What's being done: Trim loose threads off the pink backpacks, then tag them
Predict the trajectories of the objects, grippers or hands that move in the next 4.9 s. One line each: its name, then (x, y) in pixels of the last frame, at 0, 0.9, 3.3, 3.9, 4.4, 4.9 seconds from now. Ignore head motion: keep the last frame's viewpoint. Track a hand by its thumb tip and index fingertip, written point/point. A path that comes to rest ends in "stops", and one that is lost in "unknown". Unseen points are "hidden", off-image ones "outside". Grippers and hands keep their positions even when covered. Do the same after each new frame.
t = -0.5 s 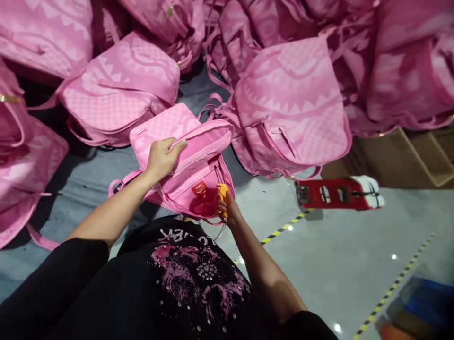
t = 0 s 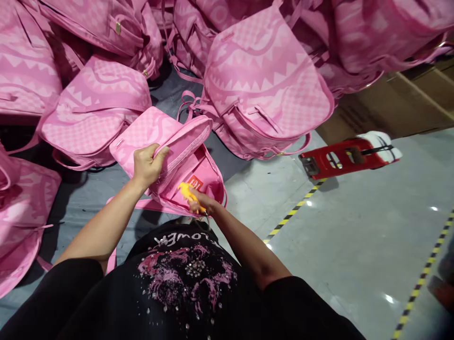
orange air blow gun: (190, 195) (239, 170) outside (380, 135) (299, 157) (245, 172)
pink shark-pattern backpack: (169, 161) (198, 166) outside (388, 15) (321, 56) (321, 56)
pink shark-pattern backpack: (96, 111) (96, 111) (96, 111) (96, 111) (108, 123) (151, 142)
left hand: (169, 145)/(161, 160) (173, 156)/(163, 169) (308, 11)/(255, 25) unknown
right hand: (189, 182)/(188, 192) (233, 172)/(245, 173) outside unknown

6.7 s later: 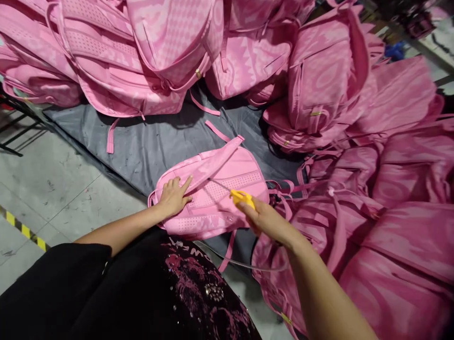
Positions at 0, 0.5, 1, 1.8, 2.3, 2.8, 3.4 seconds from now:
orange air blow gun: (243, 200) (279, 241) (244, 245) (203, 250) (207, 247) (212, 250) (184, 245)
pink shark-pattern backpack: (209, 192) (214, 198) (225, 200) (229, 198) (232, 190) (234, 183) (232, 182)
left hand: (191, 196)/(189, 178) (195, 229)/(203, 215) (216, 220)/(215, 209) (191, 182)/(195, 188) (194, 174)/(201, 190) (198, 169)/(208, 183) (199, 180)/(201, 178)
right hand: (240, 196)/(238, 194) (272, 244)/(271, 241) unknown

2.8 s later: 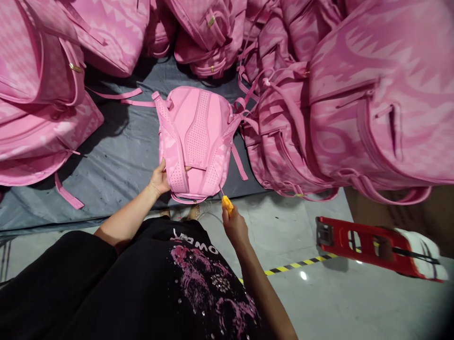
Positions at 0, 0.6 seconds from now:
orange air blow gun: (227, 204) (206, 220)
left hand: (164, 157)/(182, 160) (172, 165)/(173, 162)
right hand: (227, 211)/(229, 212) (203, 225)/(206, 227)

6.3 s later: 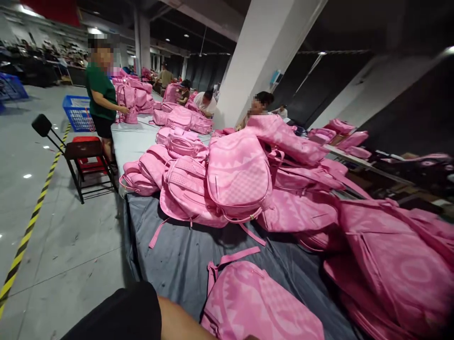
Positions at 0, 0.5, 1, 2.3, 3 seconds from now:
pink shark-pattern backpack: hidden hidden (248, 323) outside hidden

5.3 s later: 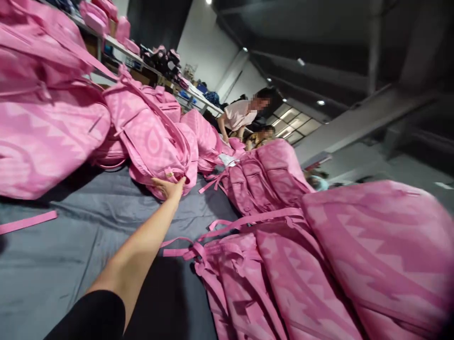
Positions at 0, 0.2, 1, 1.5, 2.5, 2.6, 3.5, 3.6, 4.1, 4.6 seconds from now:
pink shark-pattern backpack: hidden (146, 133) (41, 331) hidden hidden hidden hidden hidden hidden outside

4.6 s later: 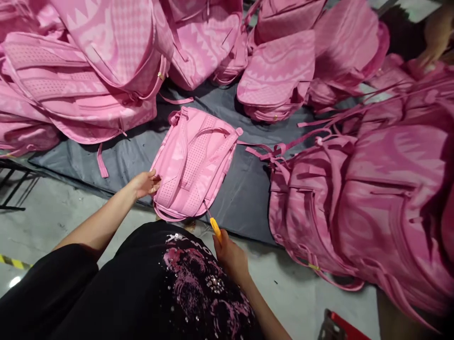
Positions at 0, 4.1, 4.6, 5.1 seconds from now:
pink shark-pattern backpack: (195, 162) (224, 163) (233, 168) (227, 163)
left hand: (156, 171)/(159, 175) (230, 162)/(231, 165) (231, 146)/(231, 149) (235, 148)/(229, 151)

